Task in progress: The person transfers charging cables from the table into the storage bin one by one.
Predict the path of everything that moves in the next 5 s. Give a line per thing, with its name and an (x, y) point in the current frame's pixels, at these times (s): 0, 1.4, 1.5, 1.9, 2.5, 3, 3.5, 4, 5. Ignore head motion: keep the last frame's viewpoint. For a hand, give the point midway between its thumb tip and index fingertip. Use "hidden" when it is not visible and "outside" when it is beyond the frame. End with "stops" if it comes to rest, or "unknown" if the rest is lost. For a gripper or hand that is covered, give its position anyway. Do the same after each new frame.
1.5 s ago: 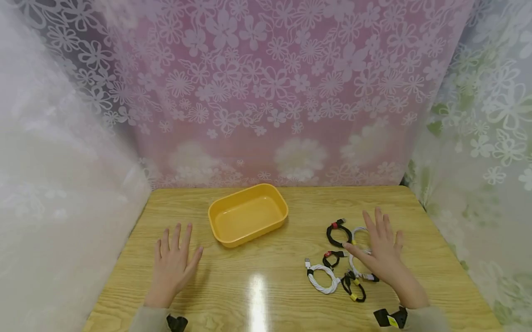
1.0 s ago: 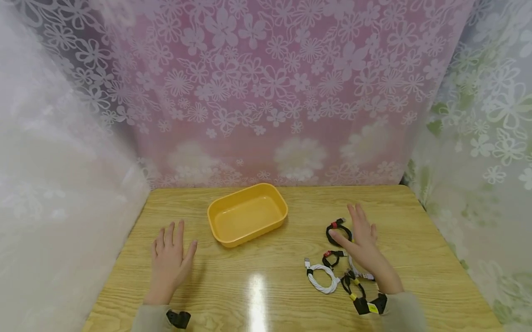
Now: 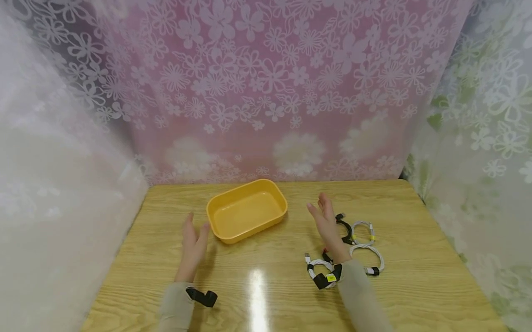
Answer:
yellow plastic storage bin: (247, 211) (246, 210) (246, 210) (246, 211) (249, 212) (252, 215) (254, 217) (254, 221) (267, 227)
left hand: (205, 217) (217, 219) (217, 219) (218, 220) (221, 221) (225, 225) (227, 228) (229, 236) (254, 257)
right hand: (321, 197) (286, 196) (286, 196) (285, 196) (289, 198) (291, 201) (292, 201) (293, 201) (297, 196)

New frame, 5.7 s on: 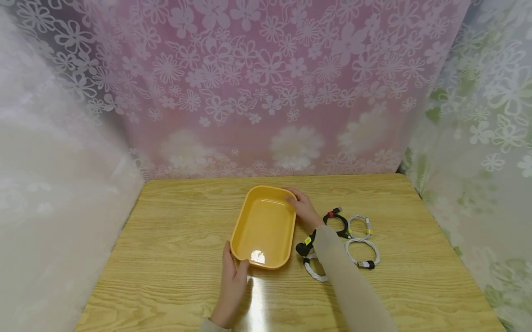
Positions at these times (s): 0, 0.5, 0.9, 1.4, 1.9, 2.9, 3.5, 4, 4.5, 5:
left hand: (243, 248) (243, 248) (246, 250) (248, 250) (243, 248) (233, 228) (230, 216) (233, 215) (235, 216) (238, 216)
right hand: (290, 191) (285, 193) (289, 198) (291, 209) (293, 213) (306, 209) (342, 219) (370, 228) (375, 232) (378, 237)

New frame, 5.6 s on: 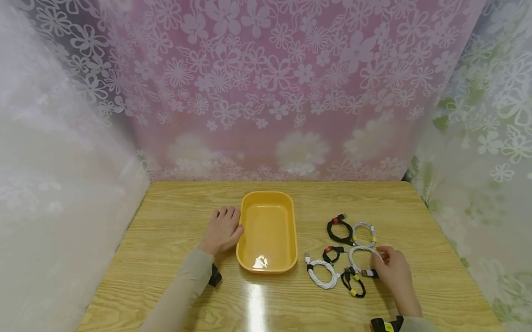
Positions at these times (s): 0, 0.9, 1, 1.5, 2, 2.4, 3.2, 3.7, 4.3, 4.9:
white coiled cable with black strap: (366, 261) (364, 263) (364, 263) (364, 263) (364, 260) (364, 256) (347, 241) (325, 227) (307, 220) (281, 218)
right hand: (380, 251) (383, 258) (383, 258) (383, 259) (384, 256) (385, 252) (365, 236) (344, 221) (324, 214) (298, 210)

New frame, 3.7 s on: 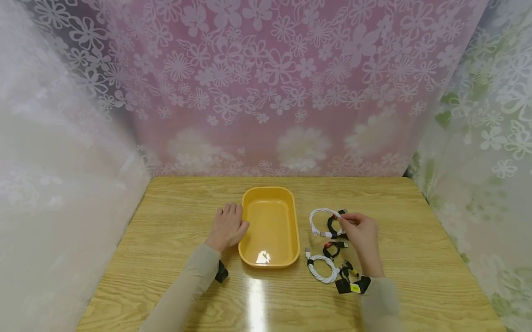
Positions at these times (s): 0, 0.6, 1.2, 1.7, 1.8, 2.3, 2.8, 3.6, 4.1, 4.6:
white coiled cable with black strap: (326, 223) (308, 216) (282, 214) (270, 209) (267, 209) (262, 209) stops
right hand: (345, 217) (325, 209) (299, 206) (288, 200) (285, 200) (278, 200) (275, 200) (275, 204) (280, 205) (276, 202)

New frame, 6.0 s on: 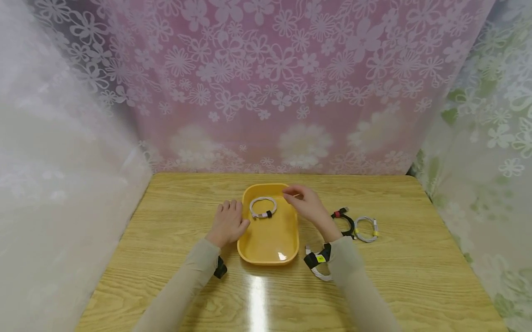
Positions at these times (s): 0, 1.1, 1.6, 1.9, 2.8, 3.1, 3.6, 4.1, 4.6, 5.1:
white twisted coiled cable with black strap: (321, 267) (321, 267) (321, 267) (321, 267) (320, 269) (320, 268) (325, 264) (323, 251) (313, 236) (292, 226)
right hand: (289, 193) (328, 223) (334, 253) (333, 255) (333, 261) (332, 260) (337, 256) (336, 244) (326, 230) (306, 219)

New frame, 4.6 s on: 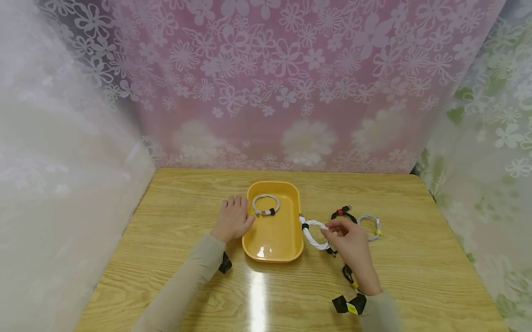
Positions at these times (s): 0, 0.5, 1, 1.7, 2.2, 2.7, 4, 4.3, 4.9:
white twisted coiled cable with black strap: (317, 234) (296, 224) (280, 221) (269, 223) stops
right hand: (329, 228) (309, 217) (292, 214) (281, 217) (278, 217) (279, 217) (277, 215) (279, 215) (287, 214)

